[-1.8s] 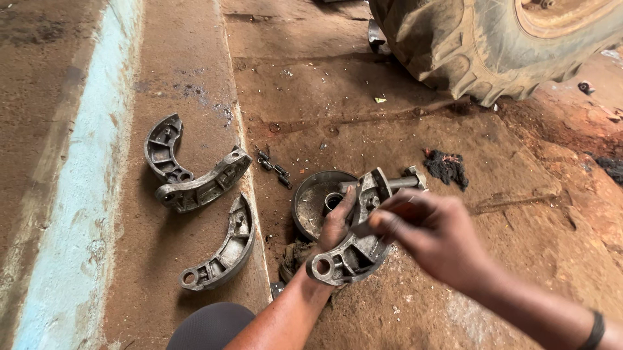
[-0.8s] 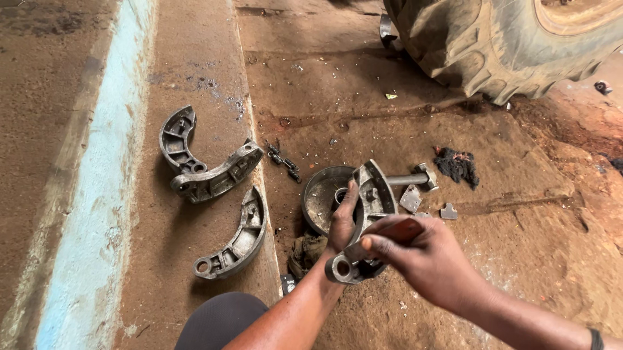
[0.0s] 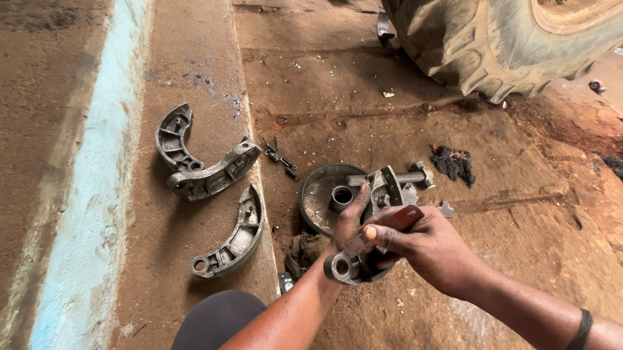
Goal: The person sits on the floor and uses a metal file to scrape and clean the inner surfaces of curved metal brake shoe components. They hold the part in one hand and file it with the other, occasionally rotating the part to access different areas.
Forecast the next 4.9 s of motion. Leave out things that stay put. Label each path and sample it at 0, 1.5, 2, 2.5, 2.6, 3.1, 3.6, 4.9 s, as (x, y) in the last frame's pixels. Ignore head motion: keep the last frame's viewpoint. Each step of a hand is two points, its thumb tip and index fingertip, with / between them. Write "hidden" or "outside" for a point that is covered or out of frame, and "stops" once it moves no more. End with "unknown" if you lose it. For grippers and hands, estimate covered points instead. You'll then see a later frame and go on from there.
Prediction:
curved metal brake shoe: (374, 229) (373, 245) (375, 241) (377, 242) (374, 242) (374, 246) (371, 244) (377, 240)
flat metal file: (387, 224) (415, 210) (427, 203) (419, 209) (426, 202) (418, 211) (416, 196) (412, 191)
left hand: (362, 181)/(399, 193) (369, 190)/(397, 196) (366, 185)/(391, 192) (373, 185)/(408, 195) (372, 185)/(402, 188) (373, 191)/(397, 193) (364, 189)/(389, 195) (355, 187)/(398, 202)
right hand: (370, 229)/(362, 237) (396, 225)/(400, 230) (407, 213)/(407, 213) (407, 226)/(409, 233) (409, 215)/(407, 211) (400, 227)/(399, 225) (400, 205)/(403, 212) (407, 197)/(399, 191)

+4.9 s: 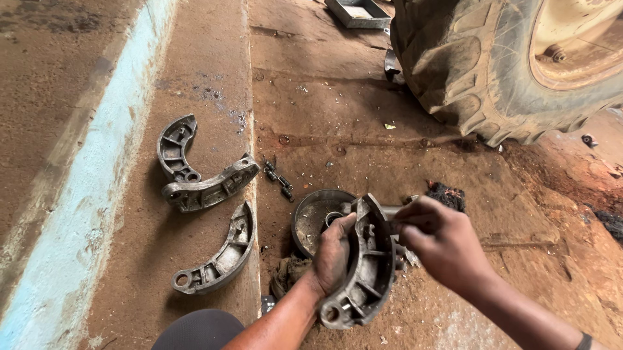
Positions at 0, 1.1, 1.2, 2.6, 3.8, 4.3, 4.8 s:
curved metal brake shoe: (370, 268) (369, 280) (369, 281) (354, 290) (362, 290) (360, 289) (358, 285)
flat metal file: (409, 223) (391, 235) (396, 229) (397, 243) (405, 230) (402, 248) (399, 243)
left hand: (352, 212)/(394, 232) (345, 211)/(381, 225) (351, 213)/(385, 231) (369, 233)/(384, 251) (374, 235)/(391, 249) (370, 231)/(389, 249) (370, 230)/(391, 243)
right hand: (404, 228)/(396, 221) (389, 246)/(377, 239) (393, 237)/(382, 226) (388, 254)/(383, 250) (400, 248)/(390, 246) (399, 263)/(384, 254) (386, 266)/(376, 254)

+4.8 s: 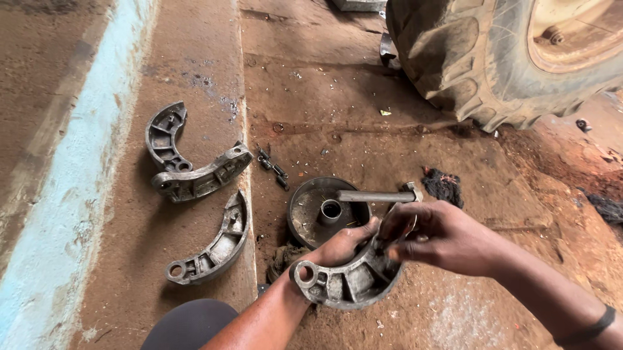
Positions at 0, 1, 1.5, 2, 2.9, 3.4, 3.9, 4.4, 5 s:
curved metal brake shoe: (362, 274) (359, 264) (361, 263) (354, 260) (363, 264) (364, 271) (367, 266) (364, 259) (363, 264)
flat metal file: (405, 231) (396, 232) (393, 236) (398, 242) (393, 223) (411, 222) (402, 220) (399, 219) (400, 225)
left hand: (374, 219)/(395, 232) (357, 203)/(388, 210) (358, 201)/(386, 213) (349, 199)/(378, 206) (362, 209)/(392, 229) (368, 214)/(394, 234) (355, 206)/(384, 212) (350, 198)/(376, 207) (350, 204)/(380, 215)
right hand: (391, 254)/(381, 243) (395, 231)/(384, 224) (393, 239)/(380, 235) (389, 254)/(373, 245) (396, 231)/(387, 224) (402, 229)/(394, 223) (399, 226)/(392, 225) (400, 224)/(395, 218) (391, 232)/(387, 233)

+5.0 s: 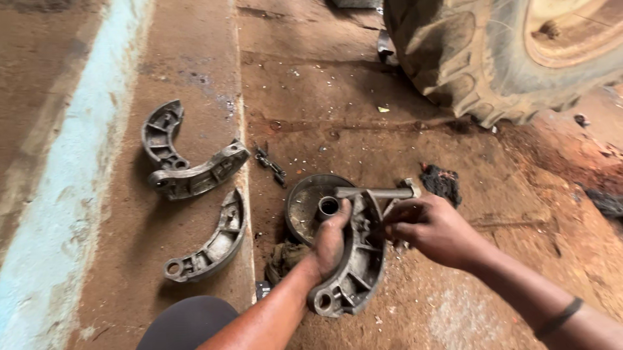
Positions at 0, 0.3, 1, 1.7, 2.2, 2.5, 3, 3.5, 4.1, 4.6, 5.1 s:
curved metal brake shoe: (358, 261) (359, 259) (390, 298) (393, 291) (391, 284) (391, 288) (388, 290) (371, 278) (370, 275) (365, 276) (365, 278)
flat metal file: (395, 222) (394, 237) (430, 263) (430, 251) (430, 251) (428, 252) (420, 244) (406, 252) (410, 248) (403, 250) (404, 254)
left hand: (346, 201)/(376, 211) (344, 196)/(370, 213) (379, 227)/(408, 235) (380, 226)/(390, 222) (374, 222)/(373, 218) (376, 222)/(403, 235) (372, 214)/(411, 246) (357, 203)/(389, 217) (369, 203)/(394, 229) (362, 202)/(393, 215) (363, 203)/(394, 220)
right hand: (387, 228)/(383, 229) (388, 246)/(378, 240) (430, 270)/(424, 255) (432, 247)/(434, 239) (437, 250)/(437, 242) (430, 248)/(432, 241) (420, 248)/(422, 240) (408, 259)/(410, 249) (415, 251)/(407, 246) (409, 254)/(401, 243) (405, 258)/(397, 249)

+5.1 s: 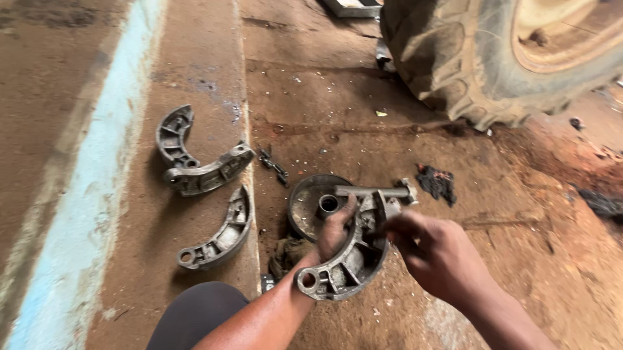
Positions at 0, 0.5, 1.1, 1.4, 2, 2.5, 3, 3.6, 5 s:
curved metal brake shoe: (353, 258) (360, 261) (365, 267) (363, 275) (367, 277) (365, 275) (362, 263) (366, 273) (364, 254)
flat metal file: (387, 233) (405, 218) (412, 225) (412, 233) (424, 234) (410, 235) (406, 235) (413, 226) (403, 225)
left hand: (352, 191)/(379, 205) (359, 196)/(388, 213) (375, 206)/(394, 215) (394, 226)/(412, 231) (390, 228)/(406, 256) (386, 222)/(404, 233) (376, 211)/(403, 237) (381, 221)/(398, 234) (361, 195)/(394, 209)
right hand: (387, 237)/(381, 230) (411, 219)/(403, 217) (404, 230)/(397, 221) (406, 240)/(400, 235) (413, 243)/(405, 236) (398, 241)/(399, 243) (394, 240)/(400, 248) (403, 219)/(408, 228) (414, 215)/(410, 216)

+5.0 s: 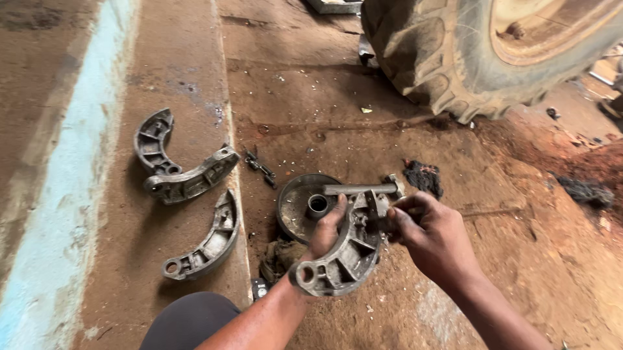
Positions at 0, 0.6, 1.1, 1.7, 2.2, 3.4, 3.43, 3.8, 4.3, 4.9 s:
curved metal brake shoe: (349, 255) (342, 253) (338, 256) (341, 249) (340, 250) (336, 240) (336, 240) (335, 236) (338, 237) (342, 239)
flat metal file: (386, 224) (376, 229) (372, 225) (364, 241) (360, 243) (338, 272) (340, 272) (347, 263) (346, 262) (356, 254)
left hand: (343, 196)/(376, 208) (332, 195)/(362, 205) (330, 186)/(360, 199) (343, 190)/(367, 200) (343, 196)/(364, 205) (329, 179)/(353, 192) (328, 180)/(353, 193) (325, 183)/(349, 197) (329, 180)/(352, 192) (336, 189)/(358, 194)
right hand: (396, 212)/(393, 214) (384, 221)/(384, 223) (378, 225)/(378, 227) (365, 236)/(365, 230) (363, 239)/(364, 231) (345, 274)/(341, 266) (346, 271)/(343, 262) (352, 258)/(350, 249) (345, 261)/(344, 245) (352, 256)/(351, 245)

